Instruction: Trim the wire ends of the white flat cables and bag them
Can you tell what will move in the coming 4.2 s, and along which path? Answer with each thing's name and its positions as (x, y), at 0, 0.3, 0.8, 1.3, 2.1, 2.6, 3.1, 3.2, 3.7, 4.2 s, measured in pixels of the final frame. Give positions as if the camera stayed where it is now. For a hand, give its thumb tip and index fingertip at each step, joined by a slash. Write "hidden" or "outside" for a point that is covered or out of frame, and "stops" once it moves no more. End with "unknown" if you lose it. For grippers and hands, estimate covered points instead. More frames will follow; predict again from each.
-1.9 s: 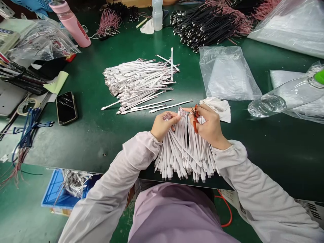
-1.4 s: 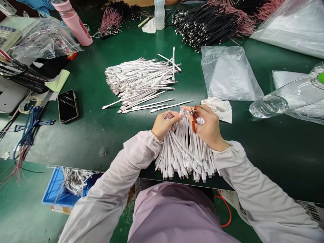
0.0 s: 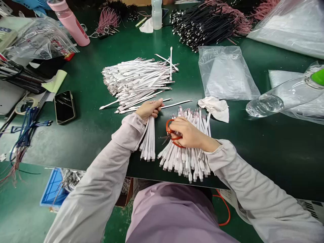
orange-handled scissors: (172, 134) (173, 134) (187, 123) (193, 116) (191, 114) (190, 118) (191, 118) (191, 118) (195, 114) (192, 116)
bunch of white flat cables: (149, 135) (150, 136) (158, 140) (161, 141) (160, 141) (162, 142) stops
left hand: (164, 97)/(162, 105) (170, 105)/(168, 106) (174, 115)/(173, 116) (179, 115)/(173, 115) (177, 112)/(171, 115) (179, 116)/(172, 118) (178, 115)/(172, 119) (179, 116)/(171, 119) (183, 122)/(175, 123) (178, 119)/(176, 119)
right hand: (175, 135)/(177, 137) (175, 136)/(179, 137) (179, 123)/(173, 119) (185, 113)/(181, 108) (194, 111)/(192, 112) (184, 117)/(179, 113) (188, 117)/(182, 117) (187, 117)/(181, 114) (181, 114)/(183, 118) (182, 115)/(181, 118)

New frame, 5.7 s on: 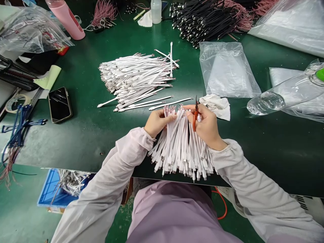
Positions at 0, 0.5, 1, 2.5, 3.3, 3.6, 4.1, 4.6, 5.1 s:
orange-handled scissors: (195, 115) (191, 118) (192, 127) (189, 118) (190, 118) (187, 118) (187, 119) (194, 114) (195, 116)
right hand: (188, 113)/(183, 109) (185, 116)/(180, 112) (181, 124)/(189, 135) (185, 118)/(181, 113) (186, 118)/(181, 115) (185, 119)/(180, 114) (185, 120)/(178, 111) (186, 115)/(184, 113) (190, 113)/(187, 113)

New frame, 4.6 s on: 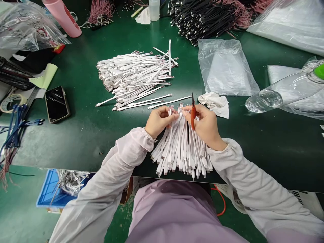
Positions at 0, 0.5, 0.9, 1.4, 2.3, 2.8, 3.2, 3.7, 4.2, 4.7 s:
orange-handled scissors: (193, 113) (195, 115) (193, 116) (192, 116) (189, 118) (192, 116) (193, 115) (193, 109) (193, 110) (199, 110)
right hand: (185, 114)/(183, 111) (189, 112)/(186, 111) (187, 115)/(182, 113) (187, 114)/(182, 113) (184, 116)/(178, 112) (185, 114)/(180, 111) (187, 112)/(182, 106) (200, 110)/(193, 106) (199, 110)/(193, 106) (194, 108)/(190, 100)

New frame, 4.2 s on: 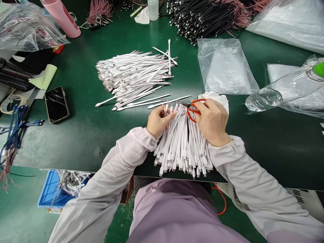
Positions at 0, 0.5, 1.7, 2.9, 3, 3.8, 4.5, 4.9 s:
orange-handled scissors: (193, 109) (199, 109) (191, 117) (194, 115) (195, 115) (191, 117) stops
right hand: (199, 109)/(193, 106) (194, 107)/(190, 99) (187, 115)/(180, 110) (189, 112)/(186, 115) (189, 113)/(184, 113) (187, 116)/(184, 119) (186, 115)/(178, 109) (184, 115)/(178, 111)

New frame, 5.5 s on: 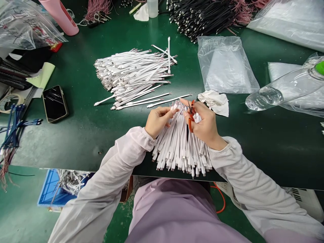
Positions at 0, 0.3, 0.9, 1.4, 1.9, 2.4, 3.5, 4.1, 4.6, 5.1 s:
orange-handled scissors: (191, 115) (194, 114) (188, 116) (181, 122) (167, 131) stops
bunch of white flat cables: hidden hidden hidden hidden hidden hidden (132, 80) (121, 58) (102, 88) (106, 93)
left hand: (179, 111)/(179, 111) (178, 110)/(178, 112) (177, 113)/(178, 114) (164, 109)/(168, 102) (126, 92)/(127, 91) (157, 103)/(155, 102) (137, 94)/(135, 84) (113, 79)/(102, 75) (115, 85)/(115, 86) (116, 79)/(115, 79)
right hand: (186, 113)/(179, 104) (187, 112)/(182, 109) (183, 114)/(176, 108) (178, 121)/(170, 114) (167, 132)/(163, 130) stops

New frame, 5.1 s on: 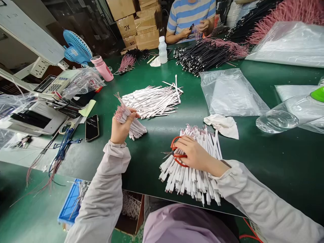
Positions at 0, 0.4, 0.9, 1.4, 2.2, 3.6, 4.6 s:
orange-handled scissors: (178, 152) (178, 152) (182, 152) (194, 133) (191, 133) stops
bunch of white flat cables: (130, 122) (133, 120) (160, 139) (165, 150) (167, 152) stops
left hand: (137, 113)/(136, 112) (137, 109)/(137, 112) (167, 123)/(167, 121) (177, 136)/(176, 133) (180, 137)/(177, 132) (182, 134)/(177, 133) (179, 131)/(176, 136)
right hand: (176, 152)/(173, 150) (177, 152)/(173, 150) (182, 153)/(180, 155) (183, 133)/(180, 128) (186, 132)/(183, 131) (188, 130)/(184, 127) (187, 130)/(184, 129)

